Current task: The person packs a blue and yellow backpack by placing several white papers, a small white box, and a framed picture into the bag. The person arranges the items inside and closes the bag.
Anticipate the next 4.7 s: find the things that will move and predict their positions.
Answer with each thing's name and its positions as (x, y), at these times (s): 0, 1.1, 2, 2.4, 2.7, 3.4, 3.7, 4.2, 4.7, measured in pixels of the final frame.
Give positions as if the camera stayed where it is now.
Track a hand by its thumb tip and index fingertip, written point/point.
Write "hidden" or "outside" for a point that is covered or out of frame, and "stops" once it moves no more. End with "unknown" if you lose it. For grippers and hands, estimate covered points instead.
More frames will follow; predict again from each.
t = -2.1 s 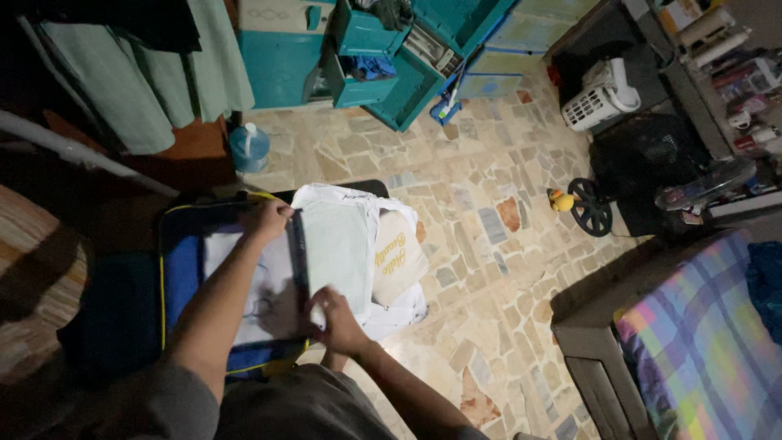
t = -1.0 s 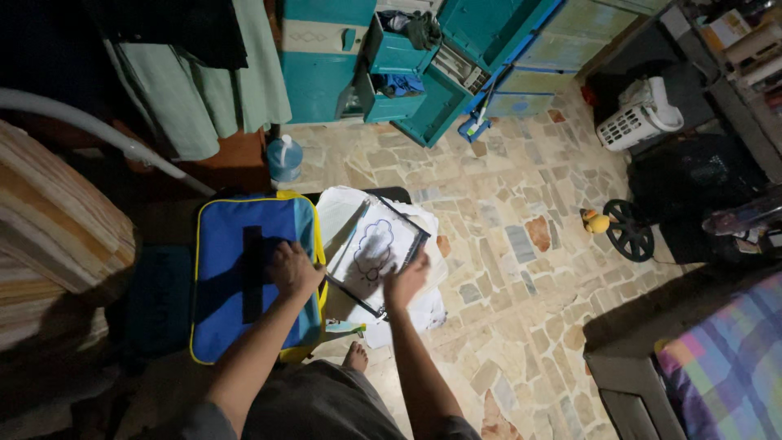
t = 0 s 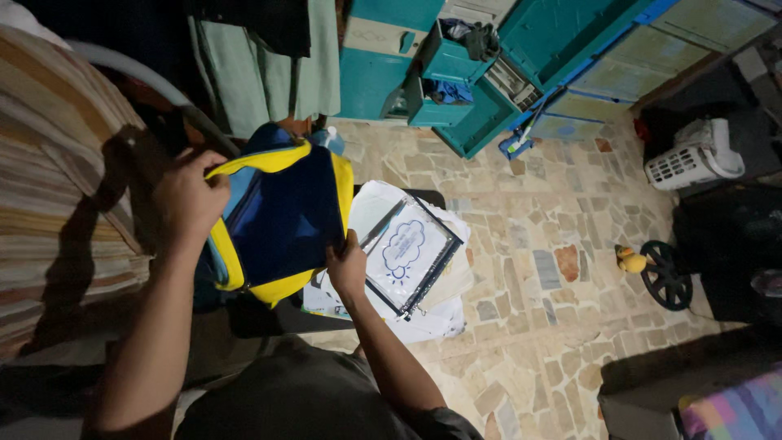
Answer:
blue and yellow bag: (276, 218) (296, 233) (284, 238) (299, 239) (300, 241) (292, 240) (286, 240) (288, 242) (278, 248)
black-framed cloud picture: (406, 253) (406, 253) (406, 253) (406, 253) (406, 248) (433, 232) (396, 207) hidden hidden
left hand: (222, 174)/(222, 162) (271, 206)/(269, 178) (287, 245)/(287, 223) (290, 214)/(290, 195) (290, 216)/(291, 202) (275, 217)/(268, 218) (286, 215)/(275, 219) (308, 229)/(296, 232) (284, 241)/(278, 239)
right hand: (329, 242)/(340, 242) (336, 242)/(329, 241) (321, 240)/(316, 240) (374, 254)/(368, 257) (402, 277)/(435, 281) (438, 248)/(442, 251) (411, 254)/(412, 251) (310, 250)/(308, 241) (388, 261)/(404, 252)

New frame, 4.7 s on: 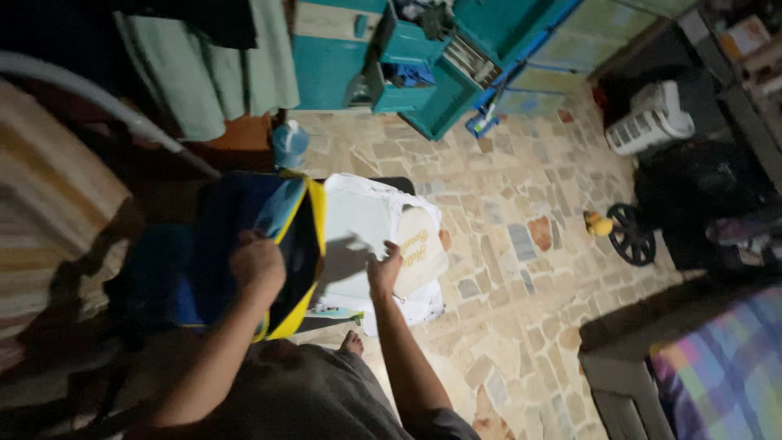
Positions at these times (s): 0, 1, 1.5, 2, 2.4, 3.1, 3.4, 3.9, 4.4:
blue and yellow bag: (257, 254) (276, 248) (276, 248) (276, 248) (276, 248) (276, 251) (251, 249) (243, 252) (250, 250)
stack of greenish-white papers: (357, 242) (406, 230) (435, 220) (421, 215) (413, 213) (416, 217) (399, 234) (318, 256) (306, 254)
left hand: (262, 247)/(255, 245) (378, 243)/(350, 229) (409, 231)/(398, 223) (394, 222)/(376, 232) (382, 228)/(363, 241) (339, 245)/(318, 211) (297, 248)/(288, 233) (266, 236)/(262, 218) (284, 241)/(282, 219)
right hand: (371, 255)/(387, 244) (435, 247)/(428, 244) (462, 236)/(461, 231) (448, 221)/(449, 206) (441, 225)/(451, 203) (446, 236)/(440, 235) (435, 251)/(424, 248) (354, 260)/(364, 265) (294, 273)/(293, 266)

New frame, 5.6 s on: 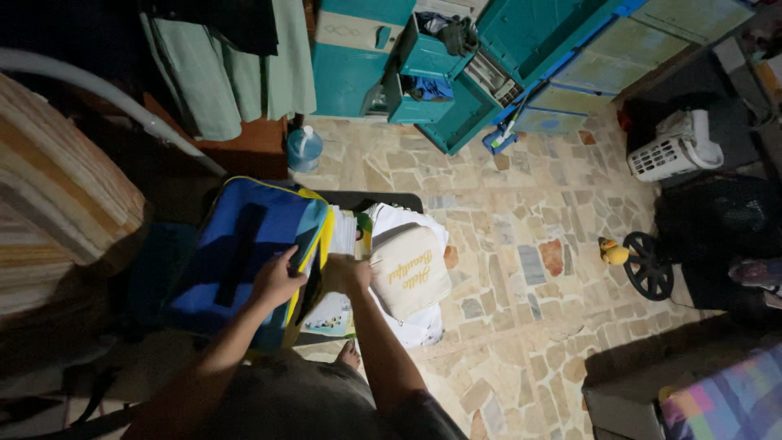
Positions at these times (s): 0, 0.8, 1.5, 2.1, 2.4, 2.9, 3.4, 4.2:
stack of white lined papers: (336, 263) (336, 262) (328, 267) (332, 252) (307, 264) (302, 252) (284, 230) (291, 250)
left hand: (304, 278)/(295, 247) (304, 274)/(292, 251) (306, 278)/(295, 257) (301, 271)/(299, 262) (294, 253)/(300, 262) (262, 246)/(266, 233) (259, 255)/(257, 242) (264, 253)/(260, 240)
right hand: (332, 260)/(351, 262) (328, 269)/(349, 273) (341, 256)/(342, 266) (358, 250)/(356, 254) (278, 292)/(286, 285) (341, 263)/(345, 254) (320, 246)/(322, 235) (353, 250)/(355, 239)

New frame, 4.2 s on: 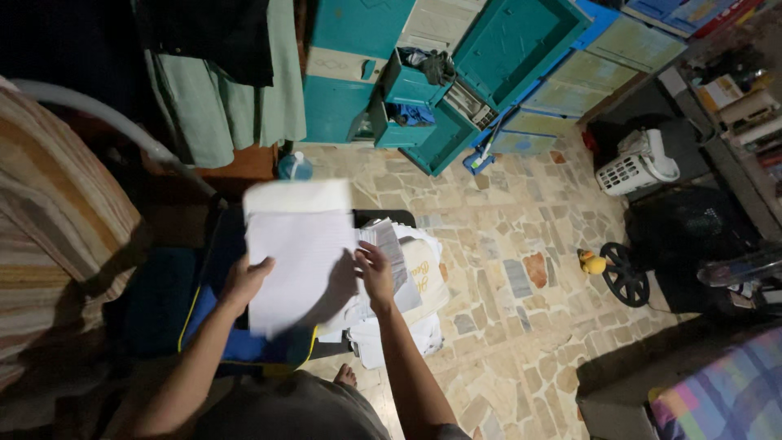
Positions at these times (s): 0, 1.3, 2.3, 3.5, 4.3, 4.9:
stack of white lined papers: (299, 257) (361, 257) (331, 217) (275, 274) (275, 235) (351, 249)
white envelopes: (393, 263) (441, 214) (378, 222) (259, 285) (251, 251) (335, 259)
left hand: (274, 261)/(268, 250) (340, 246)/(335, 247) (323, 224)/(307, 219) (254, 290)/(236, 281) (242, 256)/(232, 248) (277, 248)/(282, 256)
right hand: (358, 255)/(359, 246) (439, 230)/(440, 238) (362, 239)/(357, 230) (298, 262)/(297, 259) (293, 263)/(292, 262) (360, 272)/(361, 255)

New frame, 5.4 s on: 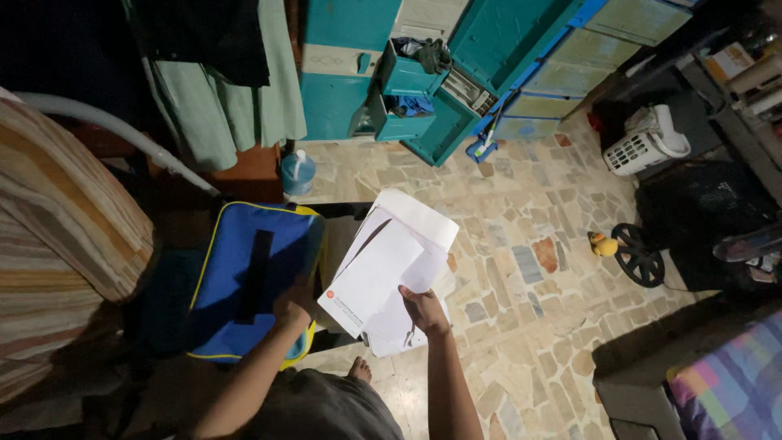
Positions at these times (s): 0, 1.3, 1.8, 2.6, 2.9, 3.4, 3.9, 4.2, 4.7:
blue and yellow bag: (257, 281) (239, 281) (251, 280) (257, 274) (261, 270) (270, 268) (279, 269) (295, 270) (295, 270)
stack of white lined papers: (391, 269) (310, 267) (308, 268) (314, 262) (314, 258) (321, 253) hidden hidden hidden
white envelopes: (370, 276) (303, 281) hidden hidden hidden hidden hidden hidden hidden
left hand: (314, 292)/(304, 288) (287, 280)/(275, 262) (288, 279)/(278, 262) (293, 275)/(282, 259) (297, 270)/(286, 258) (311, 274)/(300, 260) (333, 271)/(321, 251) (357, 264)/(353, 258) (381, 281)/(375, 279)
right hand: (402, 290)/(401, 275) (298, 291)/(298, 288) (293, 293)/(291, 286) (264, 280)/(259, 271) (266, 283)/(260, 275) (283, 282)/(276, 277) (369, 242)/(368, 238) (389, 243)/(389, 230) (401, 241)/(397, 230)

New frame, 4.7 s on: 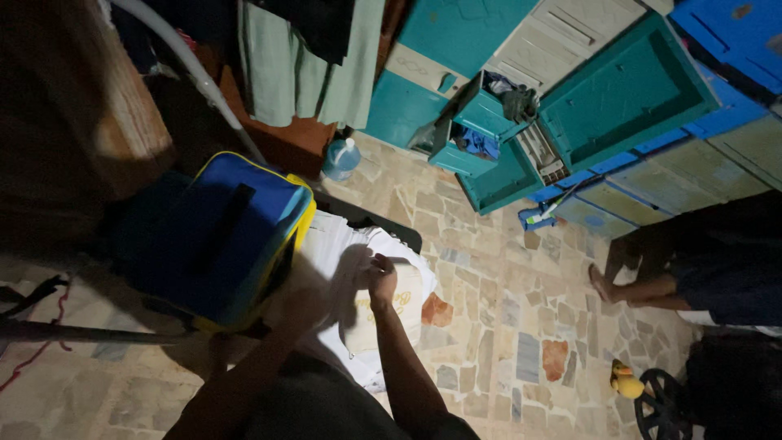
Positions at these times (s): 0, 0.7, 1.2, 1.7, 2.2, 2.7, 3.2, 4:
cream pouch with gold lettering: (385, 306) (380, 303) (383, 299) (345, 248) (322, 258) stops
bundle of creased white papers: (360, 348) (360, 348) (360, 348) (360, 348) (360, 348) (380, 304) stops
left hand: (329, 296)/(325, 292) (352, 319)/(342, 296) (335, 316)/(346, 300) (311, 291)/(311, 262) (331, 308)/(333, 283) (339, 310)/(340, 284) (337, 315)/(340, 287) (340, 315)/(341, 290)
right hand: (372, 265)/(375, 253) (404, 306)/(423, 310) (410, 295)/(410, 293) (381, 248)/(378, 248) (394, 308)/(397, 298) (399, 305)/(415, 301) (423, 297)/(425, 297) (389, 308)/(422, 291)

